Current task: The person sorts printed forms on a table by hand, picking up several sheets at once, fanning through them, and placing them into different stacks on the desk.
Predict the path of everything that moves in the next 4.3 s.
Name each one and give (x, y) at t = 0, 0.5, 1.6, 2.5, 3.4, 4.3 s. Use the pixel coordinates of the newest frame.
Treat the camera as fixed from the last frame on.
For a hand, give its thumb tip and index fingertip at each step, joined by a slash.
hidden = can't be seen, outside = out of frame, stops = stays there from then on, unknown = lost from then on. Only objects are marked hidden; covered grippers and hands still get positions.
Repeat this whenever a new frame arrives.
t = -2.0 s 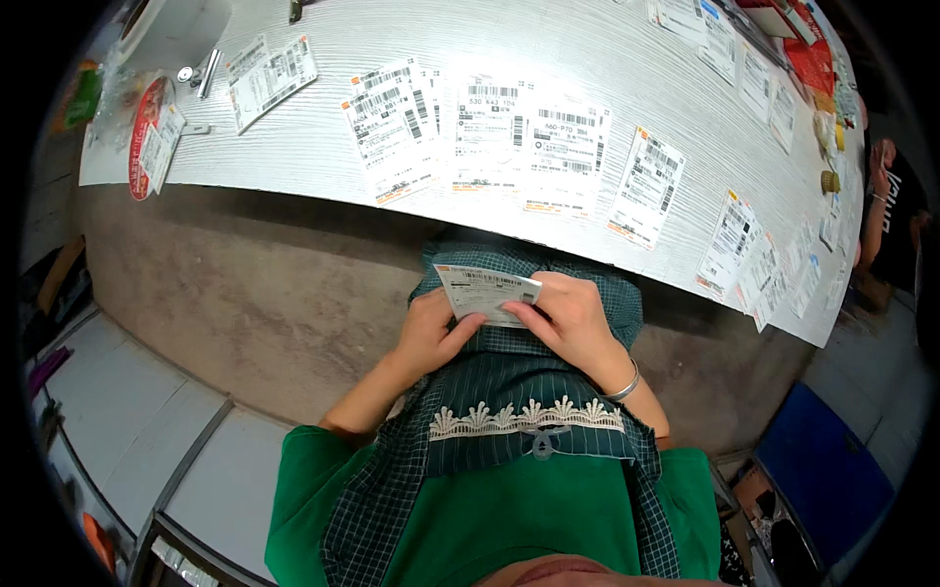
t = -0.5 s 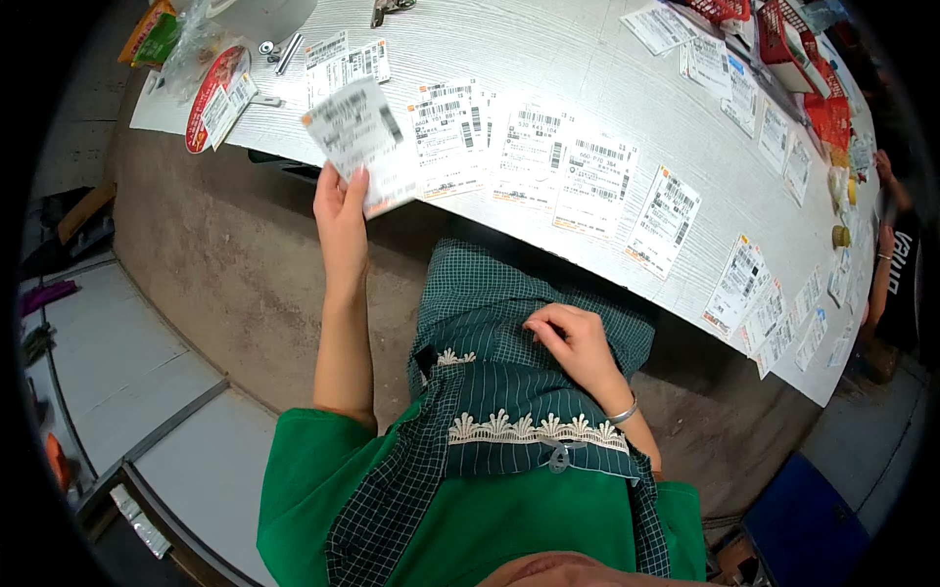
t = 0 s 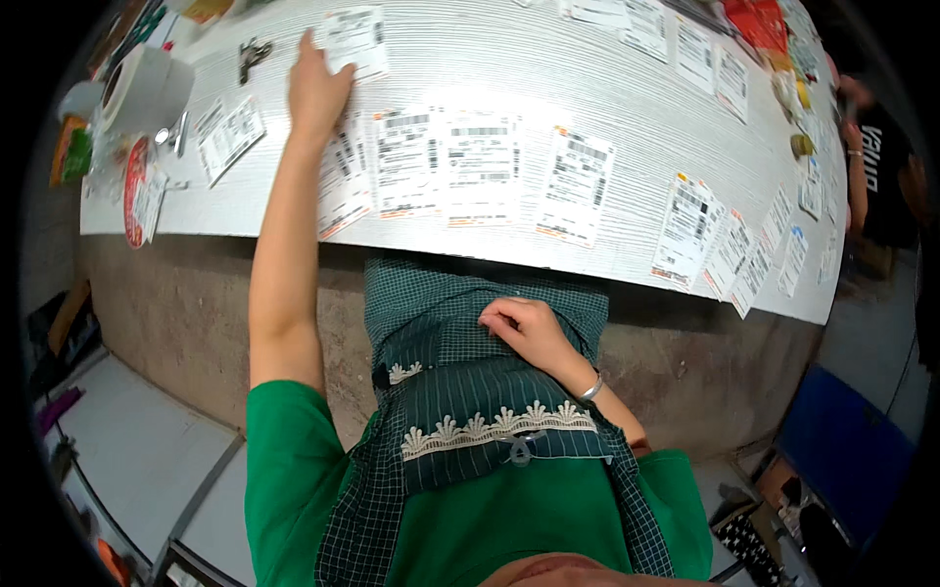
stack of shipping forms with yellow corner: (687, 230) (687, 230) (687, 230) (633, 294) (544, 180) (535, 166)
left hand: (347, 67)/(306, 34) (271, 205)/(250, 184) (264, 203)/(238, 189) (638, 271)/(669, 239) (493, 223)/(506, 221) (499, 220)/(515, 214)
right hand: (492, 316)/(491, 315) (584, 269)/(586, 271) (563, 265)/(569, 265) (634, 298)/(636, 280) (552, 208)/(553, 195) (562, 217)/(560, 206)

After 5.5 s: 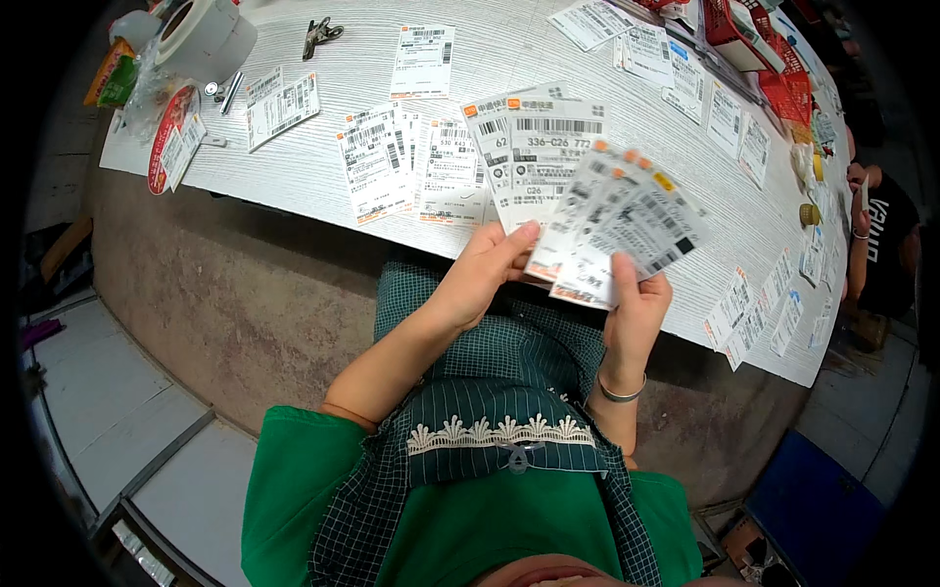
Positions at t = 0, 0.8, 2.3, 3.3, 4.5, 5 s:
loose stack of orange-cornered shipping forms: (380, 161) (380, 161) (380, 161) (380, 161) (380, 161) (399, 193)
bundle of printed shipping forms: (452, 172) (452, 172) (452, 172) (452, 172) (383, 243) (286, 259)
stack of shipping forms with yellow corner: (585, 194) (695, 297) (321, 276) (556, 77) (534, 81) (534, 81)
left hand: (538, 230)/(556, 223) (670, 297)/(692, 259) (325, 306)/(331, 282) (435, 271)/(446, 245) (385, 265)/(396, 249) (294, 274)/(295, 257)
right hand: (620, 259)/(620, 243) (687, 306)/(699, 288) (478, 150)/(495, 123) (570, 94)/(582, 101) (389, 167)/(393, 157) (410, 153)/(414, 134)

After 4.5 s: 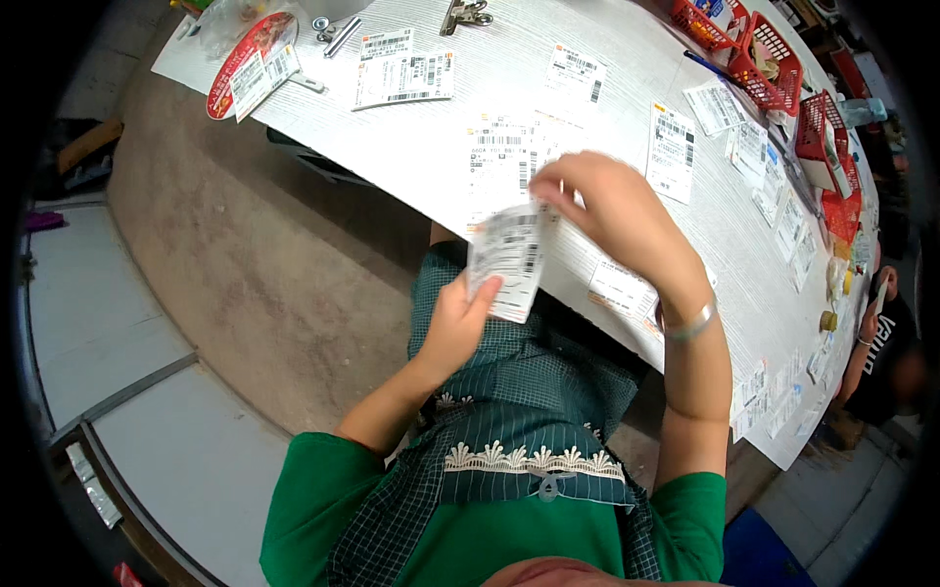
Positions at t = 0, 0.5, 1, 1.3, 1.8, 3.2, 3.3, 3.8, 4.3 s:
loose stack of orange-cornered shipping forms: (505, 158) (508, 208) (502, 216) (503, 216) (500, 219) (472, 258) (478, 260) (490, 236) (642, 314)
bundle of printed shipping forms: (507, 261) (377, 238) (386, 219) (385, 217) (387, 211) (421, 201) (429, 200) (443, 174) (600, 265)
stack of shipping forms marked 660-P70: (623, 286) (623, 286) (623, 286) (623, 286) (623, 286) (623, 286) (630, 253) (636, 268) (619, 270)
left hand: (494, 281)/(503, 266) (384, 257)/(386, 239) (383, 244)/(391, 224) (384, 242)/(391, 223) (381, 236)/(392, 220) (423, 262)/(422, 234) (427, 260)/(429, 234) (441, 234)/(441, 209) (576, 269)/(583, 257)
right hand: (547, 193)/(548, 182) (538, 175)/(546, 157) (539, 202)/(557, 178) (548, 197)/(553, 187) (543, 197)/(552, 189) (653, 231)/(668, 216) (645, 236)/(664, 216) (653, 246)/(651, 247) (669, 243)/(665, 236)

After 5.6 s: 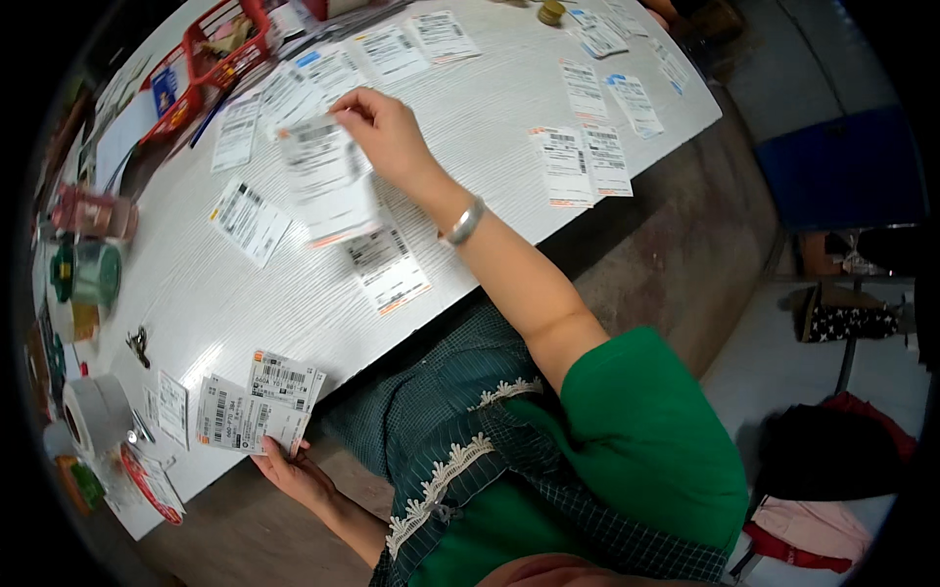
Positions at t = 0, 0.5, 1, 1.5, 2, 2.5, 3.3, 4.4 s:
stack of printed shipping forms: (329, 179) (375, 176) (375, 176) (375, 176) (375, 176) (375, 176) (375, 176) hidden
loose stack of orange-cornered shipping forms: (288, 380) (346, 337) (396, 303) (378, 302) (368, 291) hidden hidden hidden
bundle of printed shipping forms: (253, 411) (293, 354) (331, 308) (312, 316) (317, 319) (267, 402) (282, 384) (252, 397)
stack of shipping forms marked 660-P70: (244, 418) (276, 358) (315, 307) (297, 315) (301, 325) hidden hidden hidden
stack of shipping forms marked 470: (385, 266) (385, 266) (385, 266) (385, 266) (385, 266) (373, 262) (282, 382) (247, 403)
stack of shipping forms with yellow corner: (250, 222) (250, 222) (250, 222) (250, 222) (250, 222) (250, 222) (250, 222) (298, 293)
small stack of orange-cornered shipping forms: (607, 158) (607, 158) (597, 165) (596, 169) (451, 260) hidden hidden hidden
left hand: (263, 440)/(251, 422) (287, 386)/(279, 369) (320, 337)/(315, 324) (306, 343)/(302, 327) (310, 353)/(310, 332) (267, 432)/(259, 413) (284, 404)/(284, 380) (256, 427)/(254, 406)
right hand: (333, 131)/(331, 128) (502, 111)/(498, 98) (609, 142)/(609, 126) (605, 155)/(606, 136) (497, 218)/(484, 221) (361, 237)/(353, 212) (250, 374)/(244, 372) (281, 243)/(280, 239)

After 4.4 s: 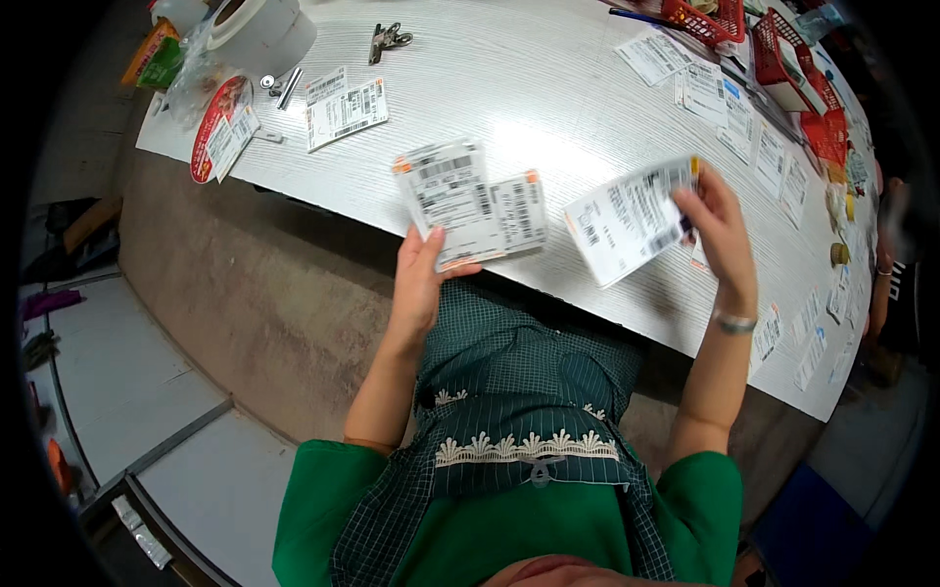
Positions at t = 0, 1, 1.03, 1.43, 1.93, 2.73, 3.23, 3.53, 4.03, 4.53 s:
stack of printed shipping forms: hidden (670, 236) (670, 241) (613, 249) (573, 221) hidden hidden hidden hidden hidden
bundle of printed shipping forms: (463, 204) (556, 195) (560, 198) (636, 264) (594, 240) (580, 225) (584, 237) (591, 233) (600, 230) (605, 230)
stack of shipping forms with yellow corner: (632, 220) (572, 223) (573, 225) (658, 292) (629, 269) hidden hidden hidden hidden hidden
small stack of orange-cornered shipping forms: (765, 340) (765, 340) (765, 340) (765, 340) (755, 332) (622, 248) hidden hidden hidden hidden
left hand: (437, 226)/(449, 209) (535, 215)/(538, 200) (539, 217)/(543, 202) (603, 262)/(606, 251) (569, 239)/(570, 222) (542, 231)/(550, 218) (547, 233)/(569, 221) (555, 220)/(571, 215) (571, 226)/(579, 212) (572, 235)/(586, 217)
right hand: (669, 187)/(659, 178) (712, 208)/(705, 208) (717, 211)/(708, 210) (687, 229)/(681, 224) (758, 330)/(768, 322) (636, 253)/(649, 224) (613, 250)/(618, 230) (631, 248)/(636, 220) (659, 243)/(639, 227) (618, 263)/(649, 208)

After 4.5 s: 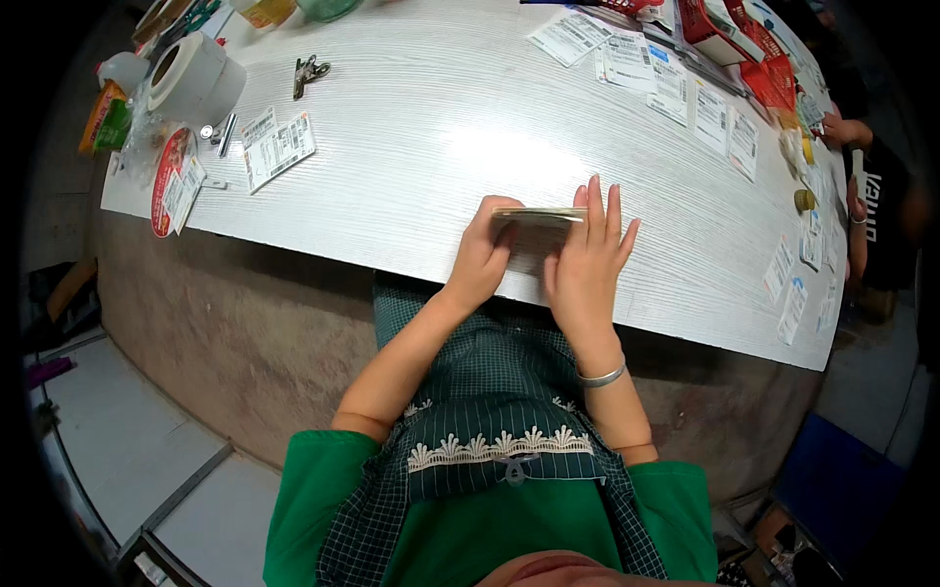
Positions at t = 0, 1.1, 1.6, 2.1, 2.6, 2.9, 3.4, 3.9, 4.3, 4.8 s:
bundle of printed shipping forms: (539, 220) (548, 226) (530, 220) (492, 243) (477, 250) (426, 237) (272, 143) stops
left hand: (508, 231)/(518, 211) (503, 229)/(516, 207) (498, 221)/(498, 201) (467, 253)/(464, 216) (442, 265)/(432, 243) (397, 259)/(385, 239) (252, 161)/(244, 156) (256, 163)/(230, 169) (454, 109)/(448, 73) (578, 77)/(580, 51)
right hand: (560, 250)/(580, 189) (572, 233)/(607, 188) (583, 235)/(581, 217) (520, 247)/(517, 241) (491, 251)/(495, 254) (449, 241)/(462, 242) (510, 207)/(521, 165) (561, 231)/(579, 194) (629, 291)/(641, 272) (617, 287)/(622, 278)

